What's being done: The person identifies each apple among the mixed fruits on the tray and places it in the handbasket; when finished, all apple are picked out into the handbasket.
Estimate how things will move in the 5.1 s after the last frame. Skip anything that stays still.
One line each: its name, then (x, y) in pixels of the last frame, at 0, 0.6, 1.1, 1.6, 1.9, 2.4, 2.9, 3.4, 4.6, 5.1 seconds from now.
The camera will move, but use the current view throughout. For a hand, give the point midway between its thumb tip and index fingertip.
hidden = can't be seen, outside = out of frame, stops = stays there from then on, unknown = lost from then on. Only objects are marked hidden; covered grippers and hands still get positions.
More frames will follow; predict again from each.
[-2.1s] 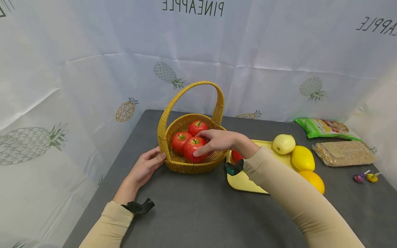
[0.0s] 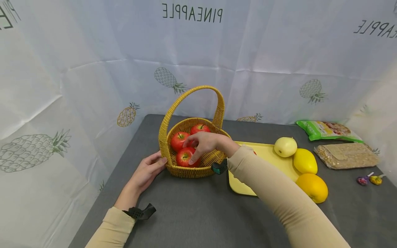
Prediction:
right hand: (185, 156) (187, 155) (187, 155) (199, 154) (207, 154) (219, 152) (237, 150) (248, 148) (247, 155) (246, 156)

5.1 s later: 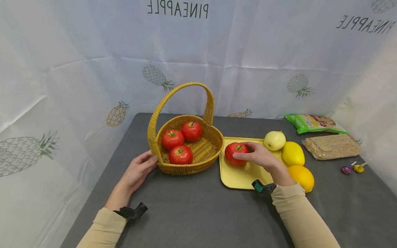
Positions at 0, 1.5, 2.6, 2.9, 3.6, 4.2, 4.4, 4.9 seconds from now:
red apple: (236, 154) (235, 140) (221, 138) (218, 138) (207, 142) (204, 144) (203, 145) (200, 148)
right hand: (237, 151) (240, 137) (225, 135) (221, 135) (211, 139) (206, 142) (205, 142) (201, 144)

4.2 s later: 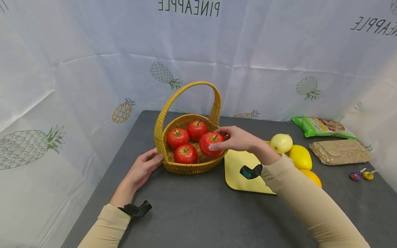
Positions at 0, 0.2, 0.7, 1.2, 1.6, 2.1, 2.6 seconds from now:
right hand: (212, 142) (211, 142) (207, 144) stops

